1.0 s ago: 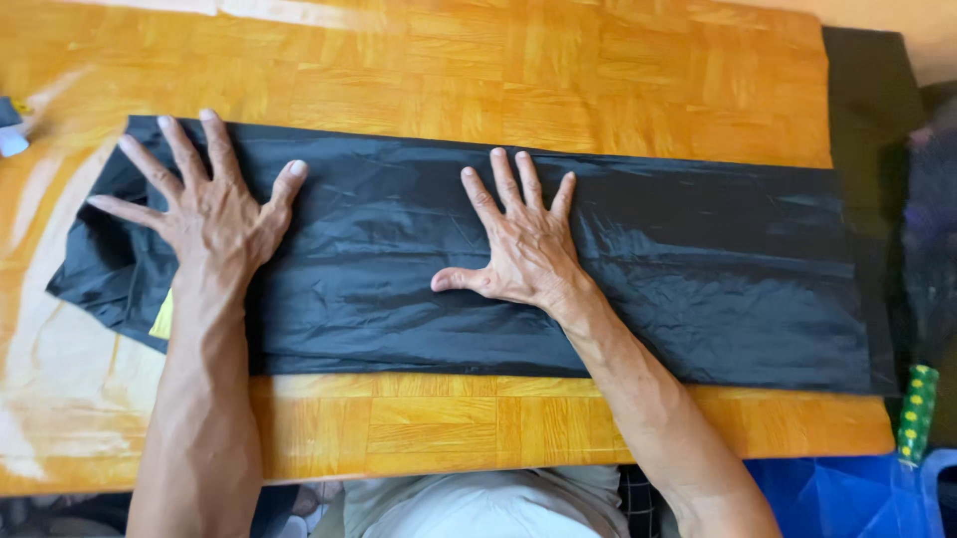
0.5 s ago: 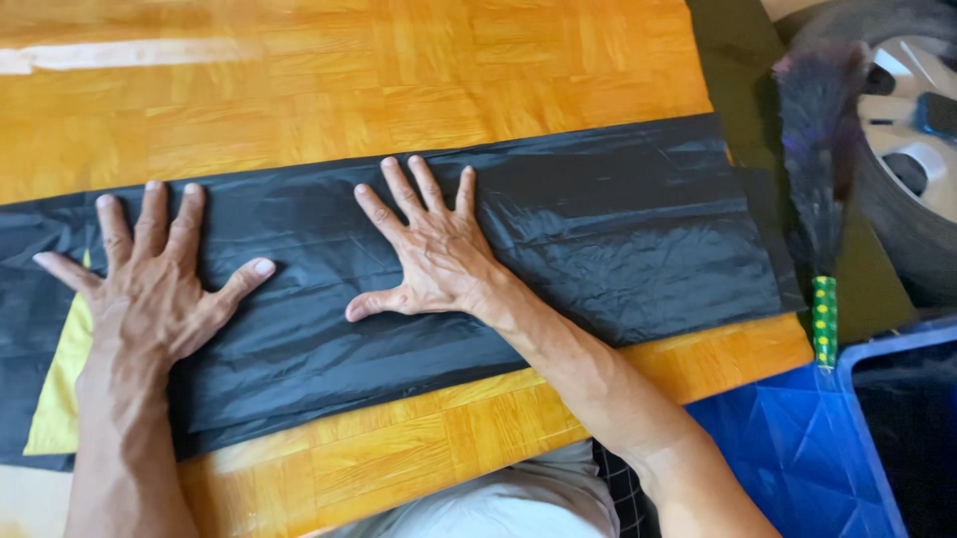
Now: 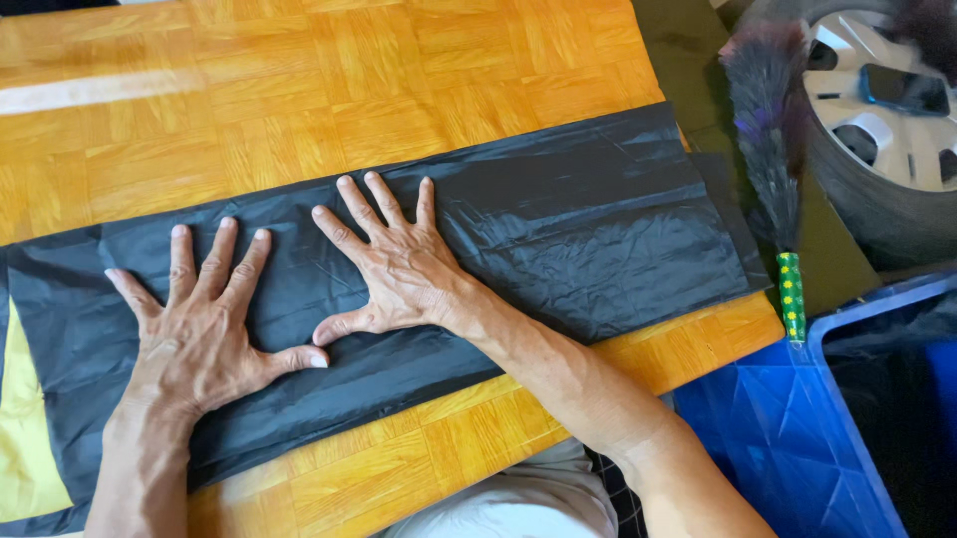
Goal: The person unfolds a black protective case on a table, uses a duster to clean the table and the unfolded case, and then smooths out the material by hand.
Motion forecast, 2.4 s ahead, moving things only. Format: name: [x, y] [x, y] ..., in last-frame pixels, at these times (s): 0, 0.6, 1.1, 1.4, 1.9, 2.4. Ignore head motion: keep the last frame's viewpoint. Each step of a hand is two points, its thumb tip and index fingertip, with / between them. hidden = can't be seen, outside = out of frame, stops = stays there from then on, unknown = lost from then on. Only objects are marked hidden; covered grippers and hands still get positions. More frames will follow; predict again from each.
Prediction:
left hand: [325, 360]/[265, 231] [331, 363]/[255, 230] [247, 408]/[141, 311] [251, 422]/[140, 316] [237, 410]/[131, 314] [180, 298]/[102, 238]
right hand: [320, 342]/[314, 207] [322, 341]/[314, 208] [325, 339]/[308, 210] [330, 360]/[303, 217] [276, 441]/[221, 306] [277, 442]/[222, 309]

